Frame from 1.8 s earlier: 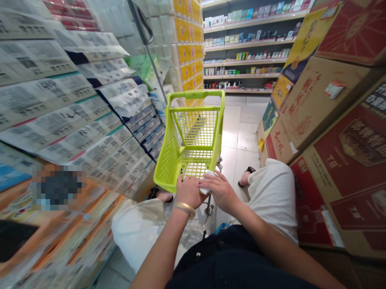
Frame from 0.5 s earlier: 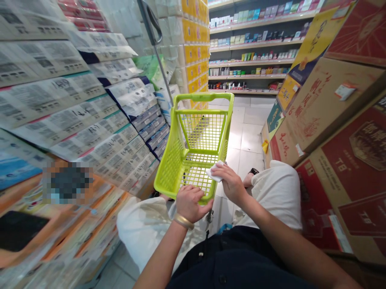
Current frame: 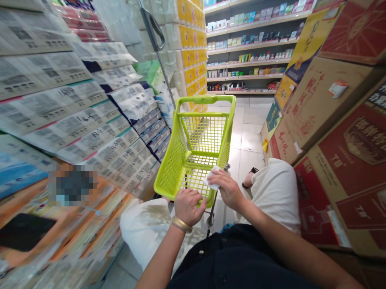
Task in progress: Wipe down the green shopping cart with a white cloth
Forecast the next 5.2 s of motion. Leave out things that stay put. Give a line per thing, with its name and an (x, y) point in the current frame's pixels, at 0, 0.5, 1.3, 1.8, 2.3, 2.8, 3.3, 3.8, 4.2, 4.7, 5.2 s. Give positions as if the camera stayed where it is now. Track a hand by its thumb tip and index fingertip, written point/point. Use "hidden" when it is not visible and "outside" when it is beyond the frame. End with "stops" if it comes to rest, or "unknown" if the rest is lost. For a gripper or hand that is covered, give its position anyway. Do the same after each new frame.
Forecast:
white cloth: (212, 178) (215, 174) (211, 183) (211, 177) (212, 177) (210, 181) (209, 180) (212, 172) (211, 178) (211, 174) (214, 166)
left hand: (206, 198)/(200, 206) (201, 195)/(198, 207) (199, 193)/(197, 205) (198, 194)/(196, 205) stops
right hand: (217, 183)/(208, 186) (220, 179)/(211, 181) (216, 185)/(208, 189) (218, 181)/(209, 186) (218, 182)/(211, 186) (216, 183)/(208, 187) (215, 182)/(206, 186) (217, 175)/(208, 177) (217, 181)/(207, 183) (218, 178)/(207, 181) (219, 171)/(209, 174)

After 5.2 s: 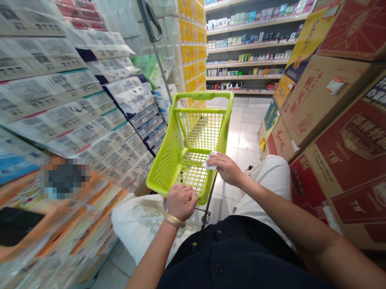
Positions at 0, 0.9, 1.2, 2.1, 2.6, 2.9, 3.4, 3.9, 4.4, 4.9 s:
green shopping cart: (193, 147) (197, 146) (199, 148) (201, 151) stops
white cloth: (211, 161) (201, 170) (205, 165) (216, 166) (220, 162) (210, 172) (213, 168) (209, 162) (214, 158) (219, 153)
left hand: (195, 191)/(192, 202) (178, 182)/(179, 192) (194, 180)/(193, 176) (199, 187)/(197, 177) (198, 187)/(196, 176) (198, 187)/(196, 177) (197, 188)/(196, 177) stops
right hand: (216, 166)/(207, 169) (203, 176)/(193, 177) (210, 169)/(199, 168) (220, 171)/(210, 170) (223, 166)/(214, 166) (215, 173)/(206, 174) (218, 170)/(208, 171) (214, 167)/(204, 166) (217, 163)/(207, 161) (222, 158)/(211, 157)

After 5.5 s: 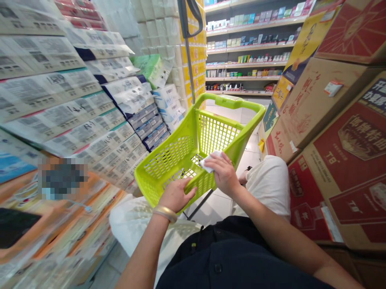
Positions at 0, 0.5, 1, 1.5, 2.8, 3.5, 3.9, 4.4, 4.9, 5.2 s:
green shopping cart: (199, 153) (200, 153) (197, 154) (196, 156) (195, 155) (201, 157) (203, 154) (204, 153) (207, 151) (209, 151)
white cloth: (209, 162) (206, 164) (214, 159) (224, 151) (212, 161) (239, 146) (228, 154) (234, 149) (244, 146) (239, 149)
left hand: (195, 187)/(195, 186) (187, 186)/(185, 184) (202, 178)/(200, 175) (198, 179)/(195, 179) (196, 180)/(193, 180) (202, 183)/(200, 182) (200, 180)/(199, 179) (198, 179)/(197, 178) (197, 177)/(197, 174) (195, 174)/(195, 170)
right hand: (214, 166)/(203, 165) (213, 167)/(201, 166) (220, 164)/(208, 162) (227, 158)/(215, 155) (217, 166)/(205, 166) (243, 153)/(230, 149) (233, 160)/(219, 158) (238, 156)/(225, 154) (248, 152)/(235, 149) (243, 157)/(231, 153)

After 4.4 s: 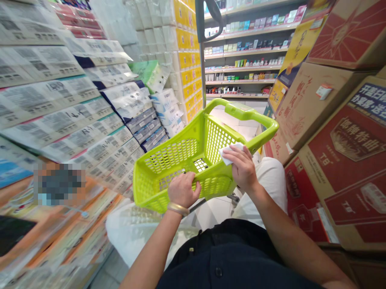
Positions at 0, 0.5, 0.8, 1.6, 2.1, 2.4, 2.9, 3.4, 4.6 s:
white cloth: (230, 153) (239, 149) (235, 152) (242, 148) (241, 152) (224, 161) (231, 157) (237, 154) (259, 139)
left hand: (196, 182)/(195, 181) (195, 180)/(194, 177) (193, 177)/(192, 173) (195, 178)/(194, 175) (195, 179)/(194, 176) (194, 179)/(194, 175) (194, 179)/(194, 175) (193, 180)/(193, 175) (214, 177)/(214, 159)
right hand: (234, 159)/(221, 157) (243, 155)/(231, 152) (239, 160)/(227, 156) (244, 156)/(236, 147) (242, 159)/(232, 153) (230, 167)/(217, 164) (235, 163)/(222, 160) (233, 162)/(225, 158) (254, 145)/(245, 141)

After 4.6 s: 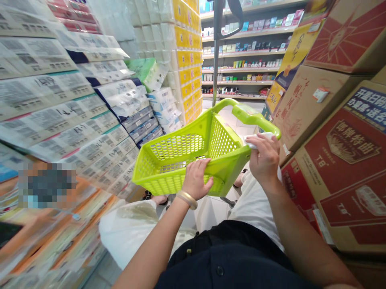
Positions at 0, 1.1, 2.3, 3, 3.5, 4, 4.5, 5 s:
green shopping cart: (203, 153) (203, 154) (204, 152) (197, 150) (193, 148) (189, 151) stops
white cloth: (258, 140) (253, 150) (265, 141) (236, 159) (231, 160) (238, 160) (238, 158) (240, 151)
left hand: (212, 178)/(212, 160) (195, 168)/(197, 162) (194, 162)/(197, 158) (225, 172)/(225, 154) (222, 171)/(218, 157) (220, 174)/(217, 157) stops
right hand: (252, 146)/(243, 142) (248, 156)/(238, 155) (272, 145)/(264, 145) (238, 176)/(226, 174) (234, 175)/(222, 174) (239, 171)/(231, 168) (241, 166)/(234, 162) (247, 158)/(239, 154)

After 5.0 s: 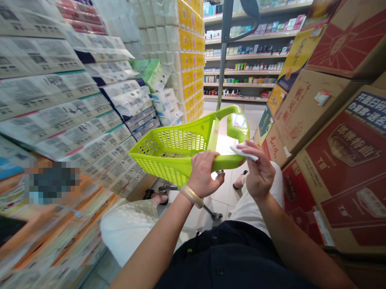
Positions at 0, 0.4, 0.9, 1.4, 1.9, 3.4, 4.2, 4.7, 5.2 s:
white cloth: (243, 152) (240, 154) (245, 148) (243, 147) (235, 157) (202, 135) (202, 139) (224, 146) (233, 142)
left hand: (223, 174)/(220, 158) (226, 174)/(222, 158) (221, 176)/(221, 162) (217, 176)/(218, 164) (213, 177)/(213, 169) (197, 162)/(191, 159) (194, 163)/(188, 159) stops
right hand: (250, 159)/(242, 154) (245, 161)/(234, 160) (251, 156)/(242, 153) (248, 152)/(241, 152) (242, 162)/(232, 163) (206, 135)/(197, 138) (208, 138)/(197, 140) (230, 154)/(219, 149) (237, 151)/(227, 144)

